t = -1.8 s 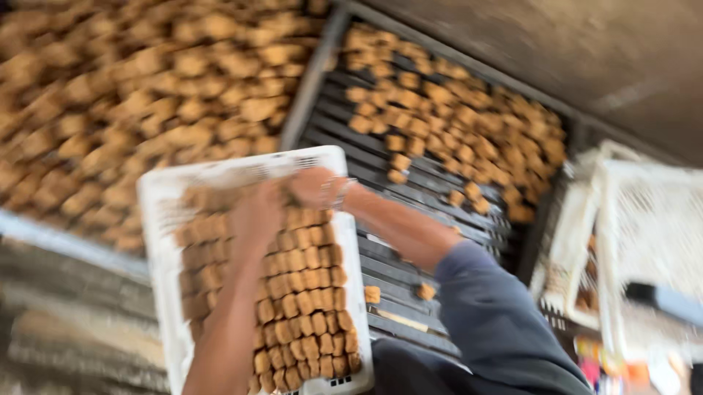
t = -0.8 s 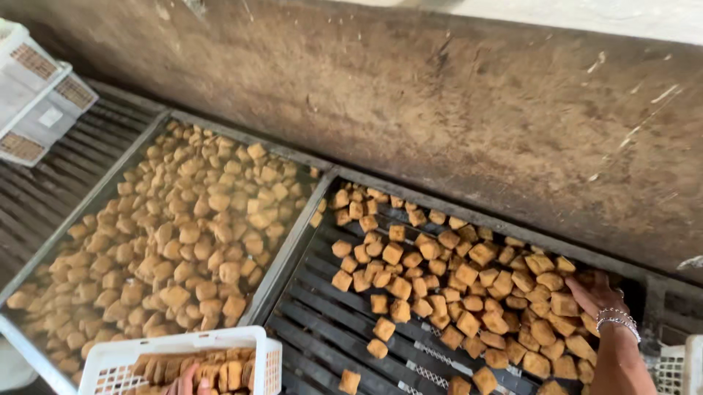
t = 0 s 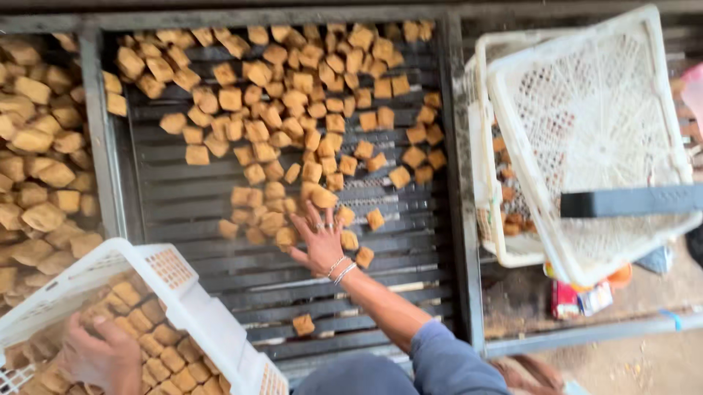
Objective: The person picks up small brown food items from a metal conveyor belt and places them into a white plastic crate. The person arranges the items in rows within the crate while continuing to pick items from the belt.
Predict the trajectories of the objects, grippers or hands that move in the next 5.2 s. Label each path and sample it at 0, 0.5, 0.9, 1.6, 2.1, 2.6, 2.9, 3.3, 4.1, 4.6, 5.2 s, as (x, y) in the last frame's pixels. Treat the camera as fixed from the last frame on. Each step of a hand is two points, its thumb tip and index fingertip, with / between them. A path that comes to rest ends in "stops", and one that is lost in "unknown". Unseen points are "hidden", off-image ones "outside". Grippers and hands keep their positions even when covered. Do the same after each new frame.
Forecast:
white plastic crate with rows of tofu: (132, 340) (132, 345) (129, 355) (115, 380) (107, 387) outside outside outside outside (133, 388) (121, 370)
loose heap of fried tofu cubes: (286, 217) (270, 238) stops
handful of fried tofu cubes: hidden (424, 183) (413, 154) (363, 147) (342, 158) (312, 171) (293, 169) (2, 323) (94, 351) hidden hidden
left hand: (104, 329)/(88, 326) (102, 334)/(85, 329) (100, 338)/(82, 334) (98, 332)/(77, 330) (96, 334)/(75, 329) (100, 342)/(79, 337) (101, 335)/(91, 335) (138, 343)/(105, 341) (39, 361)/(71, 357) (42, 354)/(49, 355) outside
right hand: (297, 247)/(299, 216) (416, 185)/(428, 179) (412, 167)/(413, 148) (364, 172)/(362, 140) (348, 183)/(344, 157) (315, 193)/(307, 169) (302, 195)/(286, 163) (50, 349)/outside (112, 344)/(111, 334) outside (359, 278)/(356, 275)

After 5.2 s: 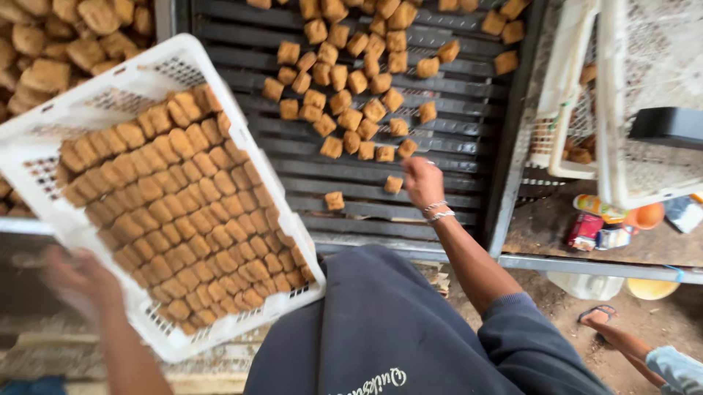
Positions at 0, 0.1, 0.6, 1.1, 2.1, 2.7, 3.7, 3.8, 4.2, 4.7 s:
white plastic crate with rows of tofu: (167, 200) (167, 196) (171, 205) (168, 211) (163, 208) (173, 210) (183, 210) (190, 213) (200, 209) (190, 218)
handful of fried tofu cubes: (393, 184) (394, 179) (374, 165) (393, 139) (392, 97) (376, 107) (352, 108) (351, 102) (213, 108) (204, 126)
left hand: (81, 248)/(57, 244) (133, 280)/(97, 279) (142, 304)/(119, 306) (144, 302)/(122, 307) (141, 300)/(124, 312) (147, 297)/(136, 311) (145, 298)/(135, 310) (147, 300)/(142, 315) (147, 298)/(138, 305) (152, 296)/(151, 299)
right hand: (407, 169)/(406, 164) (371, 189)/(371, 184) (368, 178)/(375, 167) (396, 147)/(398, 135) (391, 113)/(396, 89) (375, 124)/(379, 100) (345, 127)/(350, 99) (342, 123)/(356, 91) (222, 144)/(207, 101) (208, 162)/(198, 135)

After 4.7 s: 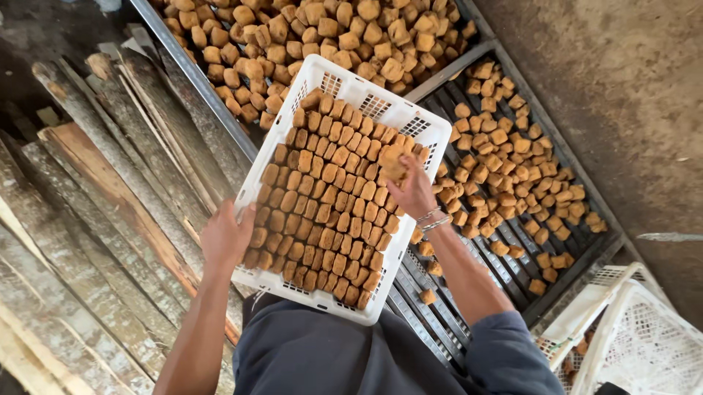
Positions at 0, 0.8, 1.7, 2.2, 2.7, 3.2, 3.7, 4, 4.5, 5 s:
white plastic crate with rows of tofu: (336, 192) (336, 190) (341, 182) (344, 185) (354, 176) (320, 165) (315, 158) (317, 162) (316, 165) (312, 170)
handful of fried tofu cubes: (395, 160) (394, 173) (393, 187) (392, 198) (400, 196) (384, 193) stops
handful of fried tofu cubes: hidden hidden hidden hidden hidden (460, 256) (444, 238) (445, 231) (428, 203) (427, 198)
left hand: (253, 207)/(237, 207) (252, 207)/(238, 201) (260, 200)/(248, 198) (261, 206)/(250, 199) (269, 196)/(255, 192) (251, 191)/(235, 195) (255, 187)/(233, 189) stops
right hand: (387, 179)/(399, 163) (384, 207)/(391, 189) (384, 222)/(392, 215) (375, 247)/(380, 239) (371, 261)/(375, 250) (437, 249)/(438, 244) (430, 241)/(444, 236) (439, 233)/(447, 230) (416, 207)/(420, 201) (421, 205)/(426, 199)

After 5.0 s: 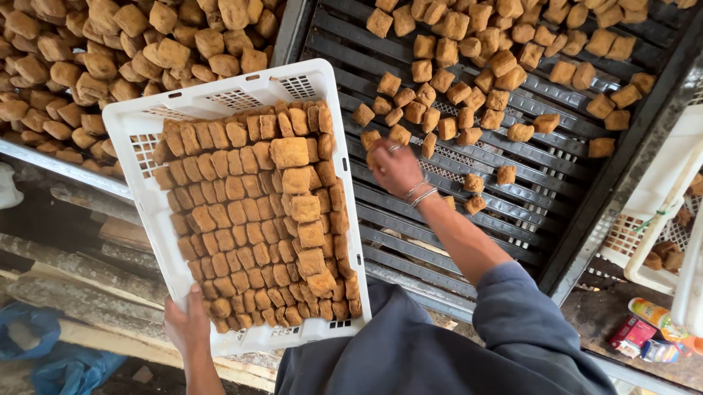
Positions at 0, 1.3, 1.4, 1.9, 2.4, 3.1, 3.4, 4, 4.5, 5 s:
white plastic crate with rows of tofu: (242, 212) (244, 213) (243, 218) (241, 212) (248, 213) (274, 212) (270, 230) (268, 244) (258, 252) (256, 247)
handful of fried tofu cubes: (379, 151) (379, 63) (374, 64) (348, 93) (418, 27) (284, 95) (267, 127) (283, 145) (285, 158) (289, 191)
left hand: (195, 285)/(186, 292) (196, 283)/(187, 290) (197, 282)/(187, 291) (195, 280)/(186, 288) (197, 277)/(187, 284) (205, 286)/(197, 288) (211, 293)/(204, 292) (211, 293)/(206, 286) (203, 300)/(204, 294) (204, 296)/(200, 289)
right hand: (379, 163)/(378, 154) (382, 78)/(381, 47) (379, 86)/(376, 50) (350, 107)/(334, 90) (408, 56)/(417, 9) (276, 144)/(276, 89) (268, 162)/(244, 133) (283, 184)/(265, 165) (290, 204)/(275, 187) (295, 244)/(279, 221)

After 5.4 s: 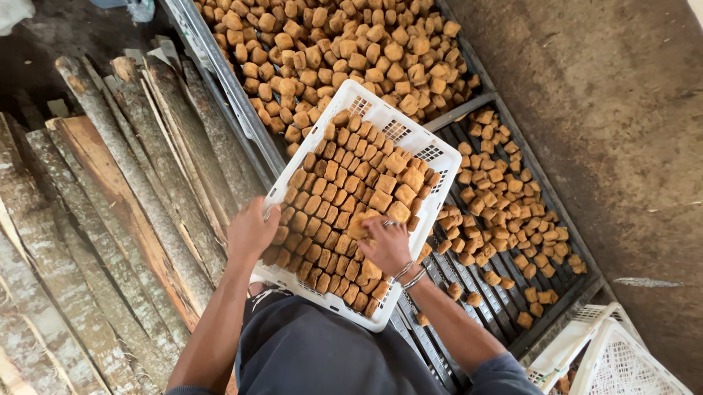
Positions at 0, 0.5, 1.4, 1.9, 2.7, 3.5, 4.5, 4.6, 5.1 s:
white plastic crate with rows of tofu: (353, 206) (358, 201) (345, 174) (339, 162) (323, 174) (324, 179) (306, 179) (303, 183) (304, 176)
handful of fried tofu cubes: (369, 211) (368, 224) (376, 193) stops
handful of fried tofu cubes: hidden hidden hidden (500, 241) (488, 233) (478, 215) (502, 206) (489, 227) (484, 217)
right hand: (356, 242)/(362, 224) (349, 260)/(352, 253) (498, 259)/(502, 256) (489, 244)/(505, 244) (477, 237)/(492, 230) (470, 227)/(486, 215) (485, 209)/(511, 204) (475, 228)/(497, 224) (463, 219)/(488, 212)

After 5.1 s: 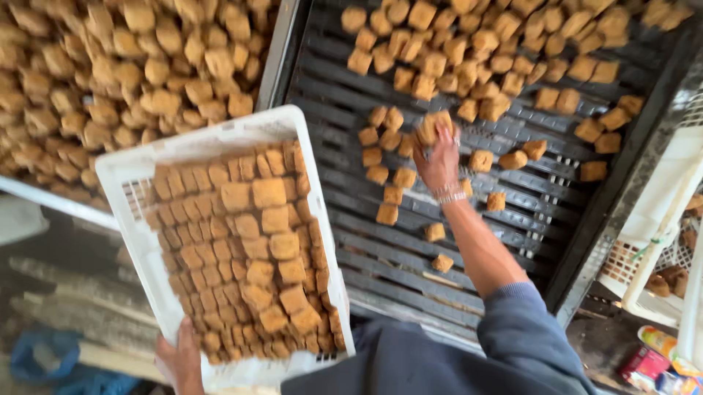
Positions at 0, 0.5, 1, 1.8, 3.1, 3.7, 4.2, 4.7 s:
white plastic crate with rows of tofu: (231, 252) (255, 246) (263, 253) (251, 278) (242, 266) (210, 293) (206, 280) (215, 265)
handful of fried tofu cubes: (434, 127) (420, 90) (218, 168) (230, 217) (228, 259) (245, 269) (241, 283) (236, 299)
left hand: (189, 320)/(179, 328) (192, 314)/(184, 322) (202, 316)/(194, 318) (212, 322)/(212, 319) (293, 290)/(278, 278) (233, 351)/(229, 343) (230, 349)/(228, 344) (223, 347)/(220, 337)
right hand: (414, 146)/(431, 123) (409, 128)/(427, 90) (225, 198)/(213, 144) (251, 229)/(216, 223) (250, 276)/(221, 266) (253, 285)/(246, 270) (270, 318)/(260, 305) (241, 309)/(239, 295)

